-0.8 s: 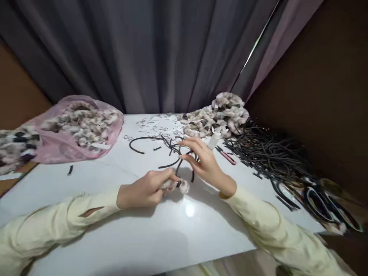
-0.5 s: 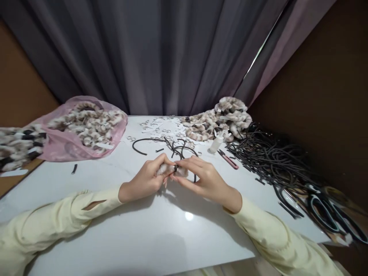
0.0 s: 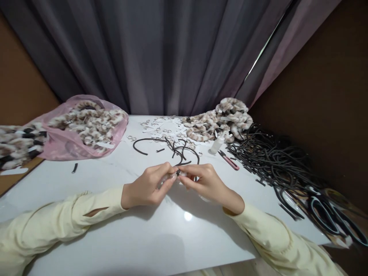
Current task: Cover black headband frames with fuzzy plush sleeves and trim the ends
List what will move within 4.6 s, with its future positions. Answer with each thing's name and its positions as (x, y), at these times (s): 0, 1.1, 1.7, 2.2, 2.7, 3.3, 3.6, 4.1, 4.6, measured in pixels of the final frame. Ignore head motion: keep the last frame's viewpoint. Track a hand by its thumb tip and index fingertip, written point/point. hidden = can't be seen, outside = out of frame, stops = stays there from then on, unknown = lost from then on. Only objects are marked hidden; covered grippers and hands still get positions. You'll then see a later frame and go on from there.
white and brown spotted plush headband: (174, 176) (160, 178) (173, 166) (176, 174) (173, 170) (171, 181) (175, 191) (176, 188) (169, 176)
thin black ribbon strip: (178, 172) (170, 164) (172, 163) (169, 174) (168, 177) (170, 188) (183, 186) (177, 179) (172, 172)
left hand: (173, 179)/(174, 179) (172, 157)/(165, 163) (173, 158)/(164, 166) (165, 171)/(174, 175) (166, 174)/(171, 179) (158, 175)/(168, 180) (164, 179)/(174, 184) (158, 185)/(180, 181) (173, 166)/(168, 171)
right hand: (179, 177)/(174, 175) (181, 178)/(171, 168) (174, 171)/(170, 184) (169, 183)/(173, 204) (170, 186)/(173, 205) (178, 179)/(181, 185) (182, 167)/(185, 177) (172, 173)/(175, 183) (173, 176)/(176, 175)

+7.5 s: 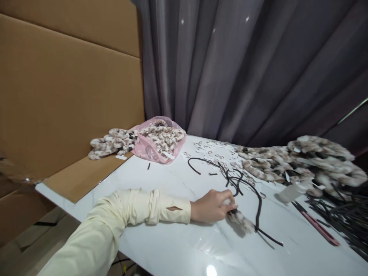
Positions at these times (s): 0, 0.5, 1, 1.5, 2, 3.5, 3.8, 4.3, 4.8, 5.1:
white and brown spotted plush headband: (238, 219) (237, 220) (233, 201) (225, 193) (233, 188) (221, 189) (227, 196) (222, 202) (213, 197) (216, 194)
thin black ribbon strip: (266, 235) (268, 236) (254, 221) (227, 187) (228, 186) (224, 189) (229, 189) (228, 191) (223, 186) (225, 183)
left hand: (235, 206)/(234, 207) (235, 207)/(232, 208) (234, 189)/(227, 192) (233, 173)/(227, 179) (221, 178)/(226, 184) (217, 182)/(220, 186) (229, 185)/(225, 188) (235, 190)/(226, 192) (227, 178)/(219, 179) (228, 183)/(221, 181)

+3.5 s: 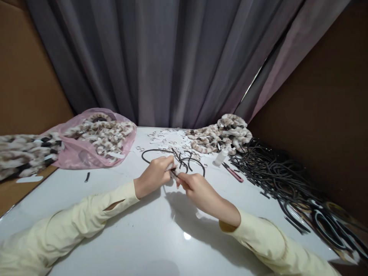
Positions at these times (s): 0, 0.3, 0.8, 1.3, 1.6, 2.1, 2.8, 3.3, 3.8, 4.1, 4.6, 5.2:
white and brown spotted plush headband: (171, 173) (177, 178) (174, 184) (166, 183) (168, 179) (174, 174) (176, 171) (173, 174) (174, 187) (174, 187) (170, 181) (172, 175)
thin black ribbon strip: (174, 172) (178, 171) (179, 172) (173, 170) (176, 166) (178, 166) (175, 170) (174, 169) (180, 174) (181, 174) (175, 170) (180, 165)
left hand: (167, 168)/(170, 171) (177, 167)/(174, 171) (182, 170)/(176, 175) (175, 161)/(169, 165) (176, 166)/(170, 166) (180, 166)/(172, 169) (171, 166)/(173, 164) (168, 164)/(172, 165) (180, 169)/(179, 173) (182, 171)/(181, 173) (178, 159)/(173, 162) (180, 163)/(175, 167)
right hand: (185, 183)/(180, 188) (186, 166)/(186, 173) (179, 165)/(183, 173) (181, 179)/(174, 170) (175, 175)/(172, 179) (176, 172)/(172, 178) (174, 173)/(176, 186) (176, 175)/(179, 183) (182, 166)/(189, 175) (181, 164)/(186, 174) (184, 176)/(177, 177) (175, 167)/(179, 186)

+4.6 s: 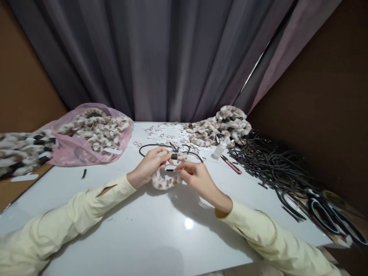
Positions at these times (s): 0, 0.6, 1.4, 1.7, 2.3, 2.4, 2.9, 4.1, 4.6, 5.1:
white and brown spotted plush headband: (167, 176) (169, 169) (170, 172) (170, 177) (176, 187) stops
thin black ribbon strip: (173, 164) (178, 159) (174, 165) (177, 165) (179, 175) (178, 174) (177, 173) (178, 171) stops
left hand: (175, 153)/(171, 156) (177, 156)/(172, 161) (172, 158)/(173, 159) (174, 161)/(176, 163) (169, 172)/(179, 173) (169, 170)/(179, 171) (173, 166)/(177, 170) (176, 165)/(173, 172) (178, 167)/(172, 174) (177, 169)/(173, 172)
right hand: (181, 170)/(175, 171) (172, 161)/(176, 180) (178, 169)/(180, 176) (185, 163)/(185, 170) (178, 168)/(183, 174) (179, 167)/(183, 172) (177, 166)/(177, 168) (182, 172)/(176, 170) (182, 171)/(177, 167) (183, 173)/(174, 169)

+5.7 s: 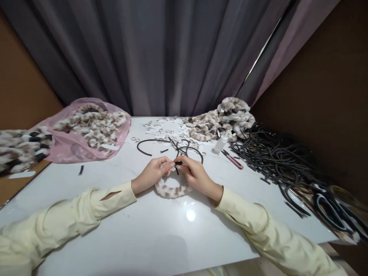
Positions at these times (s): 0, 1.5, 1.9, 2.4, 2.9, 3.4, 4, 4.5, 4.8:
left hand: (178, 164)/(173, 170) (178, 166)/(169, 172) (179, 165)/(169, 169) (177, 163)/(168, 167) (177, 163)/(170, 167) (177, 163)/(170, 167) (178, 164)/(170, 168) (178, 163)/(176, 164) (175, 160)/(175, 158)
right hand: (181, 166)/(175, 164) (182, 167)/(177, 162) (185, 164)/(181, 161) (186, 163)/(184, 162) (185, 163)/(182, 163) (185, 164)/(179, 161) (177, 173)/(174, 164) (177, 172)/(176, 161) (183, 168)/(181, 149)

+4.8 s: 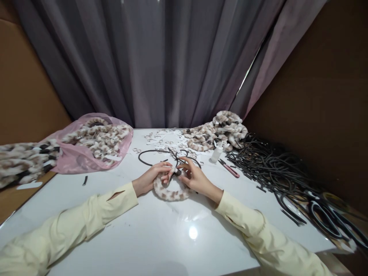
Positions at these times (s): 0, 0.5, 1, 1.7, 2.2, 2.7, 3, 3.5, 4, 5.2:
white and brown spotted plush headband: (171, 187) (172, 188) (171, 190) (172, 193) (169, 199) (167, 193) (163, 190) (165, 181) (167, 187) (176, 183)
thin black ribbon strip: (177, 172) (178, 171) (176, 173) (189, 171) (188, 160) (172, 175) (168, 173) hidden hidden hidden
left hand: (174, 169)/(174, 168) (176, 168)/(175, 171) (177, 169)/(170, 173) (179, 170)/(175, 174) (179, 182)/(175, 183) (173, 176)/(167, 181) (172, 166)/(172, 173) (176, 170)/(171, 169) (174, 160)/(170, 170) (166, 181)/(181, 178)
right hand: (181, 177)/(179, 159) (182, 173)/(181, 171) (182, 178)/(177, 180) (202, 149)/(206, 157) (198, 162)/(196, 164) (174, 173)/(175, 175) (173, 169)/(174, 172) (175, 165)/(173, 168) (176, 164)/(175, 167) (181, 162)/(171, 167)

